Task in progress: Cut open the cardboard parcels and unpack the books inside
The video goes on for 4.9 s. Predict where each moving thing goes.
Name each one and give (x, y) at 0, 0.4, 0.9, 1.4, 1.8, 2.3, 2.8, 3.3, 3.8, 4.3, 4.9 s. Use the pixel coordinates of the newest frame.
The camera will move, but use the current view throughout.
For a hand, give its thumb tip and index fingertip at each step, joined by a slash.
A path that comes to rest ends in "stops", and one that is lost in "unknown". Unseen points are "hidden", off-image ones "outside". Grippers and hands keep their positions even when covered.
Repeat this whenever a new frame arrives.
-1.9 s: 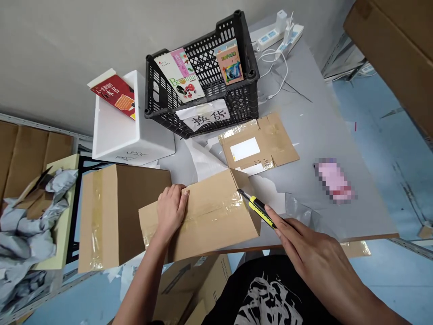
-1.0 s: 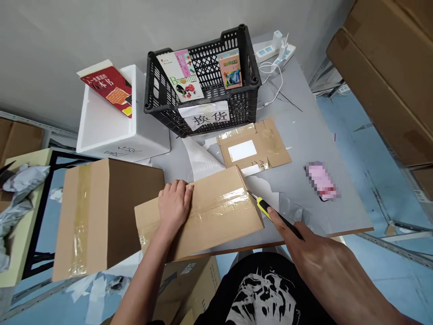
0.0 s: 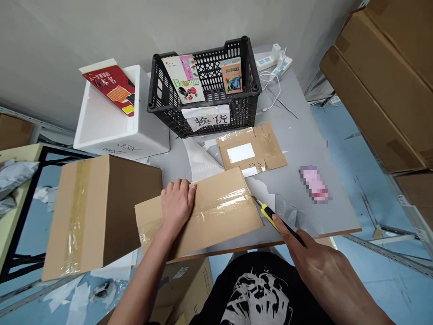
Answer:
small cardboard box with white label: (200, 214) (199, 215) (199, 215) (196, 212) (194, 224) (172, 247) (192, 209) (193, 210) (191, 210) (190, 211) (187, 206)
yellow and black utility knife: (275, 219) (276, 224) (277, 229) (282, 244) (265, 239) (214, 216) (181, 158) (166, 163) (161, 162) (162, 167) (184, 197)
left hand: (194, 186)/(189, 189) (194, 186)/(190, 190) (195, 186)/(190, 190) (193, 184)/(190, 187) (187, 188)/(186, 190) (170, 210)/(170, 203) (169, 205)/(157, 193) (172, 192)/(163, 178) stops
right hand: (313, 252)/(277, 217) (306, 250)/(279, 221) (308, 261)/(280, 227) (311, 271)/(293, 241) (270, 242)/(264, 230) (212, 218)/(217, 209) (183, 164)/(189, 162) (178, 175)/(168, 156) (173, 178)/(163, 158) (174, 184)/(164, 163) (197, 220)/(185, 194)

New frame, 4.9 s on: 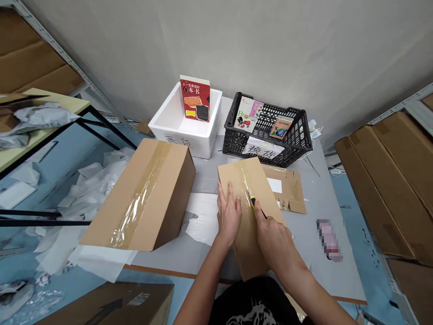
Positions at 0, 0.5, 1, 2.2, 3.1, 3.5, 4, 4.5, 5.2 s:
yellow and black utility knife: (256, 206) (259, 213) (266, 235) (287, 296) (298, 224) (302, 200) (312, 214) (303, 213) (308, 223)
left hand: (238, 197)/(230, 182) (238, 198)/(230, 182) (239, 197)/(232, 182) (241, 197)/(233, 182) (239, 178)/(222, 171) (216, 228)/(190, 235) (254, 210)/(250, 187) (254, 209)/(250, 186) (257, 211)/(252, 188)
right hand: (268, 230)/(257, 204) (272, 238)/(259, 211) (284, 265)/(268, 232) outside/(296, 304) unknown

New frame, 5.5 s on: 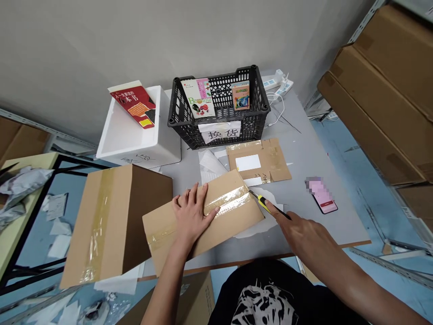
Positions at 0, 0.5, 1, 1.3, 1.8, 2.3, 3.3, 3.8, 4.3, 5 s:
small cardboard box with white label: (203, 219) (204, 219) (203, 220) (201, 219) (203, 219) (203, 219) (200, 209) (201, 210) (202, 211) (198, 230)
yellow and black utility knife: (267, 204) (269, 211) (275, 220) (283, 178) (257, 170) (261, 177) stops
left hand: (217, 206)/(206, 185) (217, 207)/(207, 185) (216, 206)/(206, 185) (213, 204)/(205, 184) (214, 206)/(205, 185) (209, 214)/(200, 187) (185, 168)/(183, 159) (194, 169)/(198, 168) (191, 169)/(195, 168) (183, 270)/(175, 275)
right hand: (305, 233)/(268, 202) (308, 242)/(270, 210) (305, 246)/(278, 219) (289, 194)/(286, 182) (261, 178)/(260, 170) (242, 208)/(245, 188) (242, 209)/(246, 185) (245, 226)/(234, 200) (242, 223)/(242, 211) (262, 247)/(247, 252)

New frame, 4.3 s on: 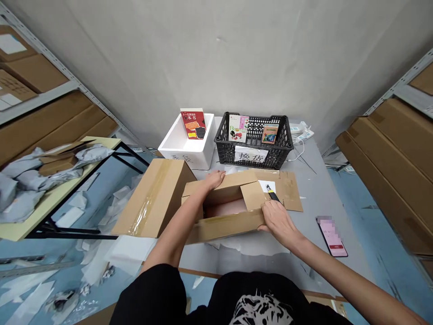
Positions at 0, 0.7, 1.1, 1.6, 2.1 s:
small cardboard box with white label: (227, 208) (226, 217) (225, 225) (226, 224) (229, 223)
left hand: (226, 174)/(226, 175) (209, 243)/(200, 247) (194, 240)/(182, 226) (193, 231)/(187, 218) (193, 233)/(188, 220)
right hand: (259, 225)/(262, 213) (274, 247)/(260, 248) (267, 271)/(251, 254) (247, 244)/(246, 230) (288, 215)/(279, 201)

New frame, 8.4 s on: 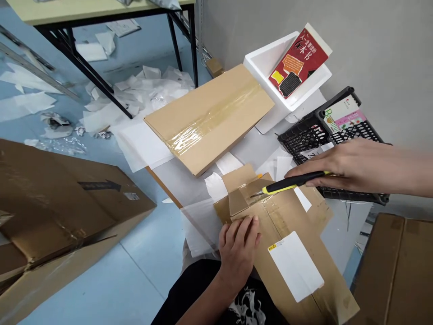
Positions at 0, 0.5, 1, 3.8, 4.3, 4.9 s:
small cardboard box with white label: (291, 253) (289, 253) (291, 253) (299, 254) (309, 261) (303, 253)
yellow and black utility knife: (290, 183) (284, 185) (282, 183) hidden (410, 285) (329, 241)
left hand: (257, 231)/(256, 219) (256, 230)/(256, 218) (256, 229)/(257, 218) (253, 224)/(261, 210) (276, 215)/(274, 200) (275, 213)/(273, 197)
right hand: (305, 181)/(286, 175) (296, 183)/(281, 176) (290, 180)/(276, 179) unknown

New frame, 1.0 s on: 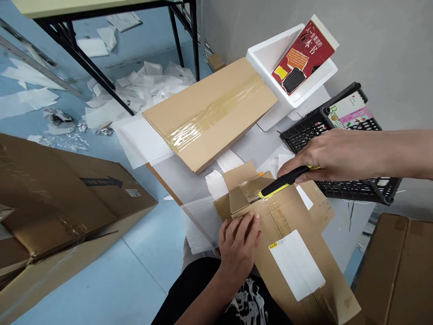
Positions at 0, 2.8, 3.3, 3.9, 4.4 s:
small cardboard box with white label: (292, 253) (300, 254) (310, 261) (304, 253) (303, 256)
yellow and black utility knife: (284, 181) hidden (421, 292) (333, 243) (355, 271)
left hand: (256, 228)/(258, 217) (254, 222)/(262, 209) (277, 214)/(275, 199) (276, 212)/(274, 196) (270, 212)/(274, 199)

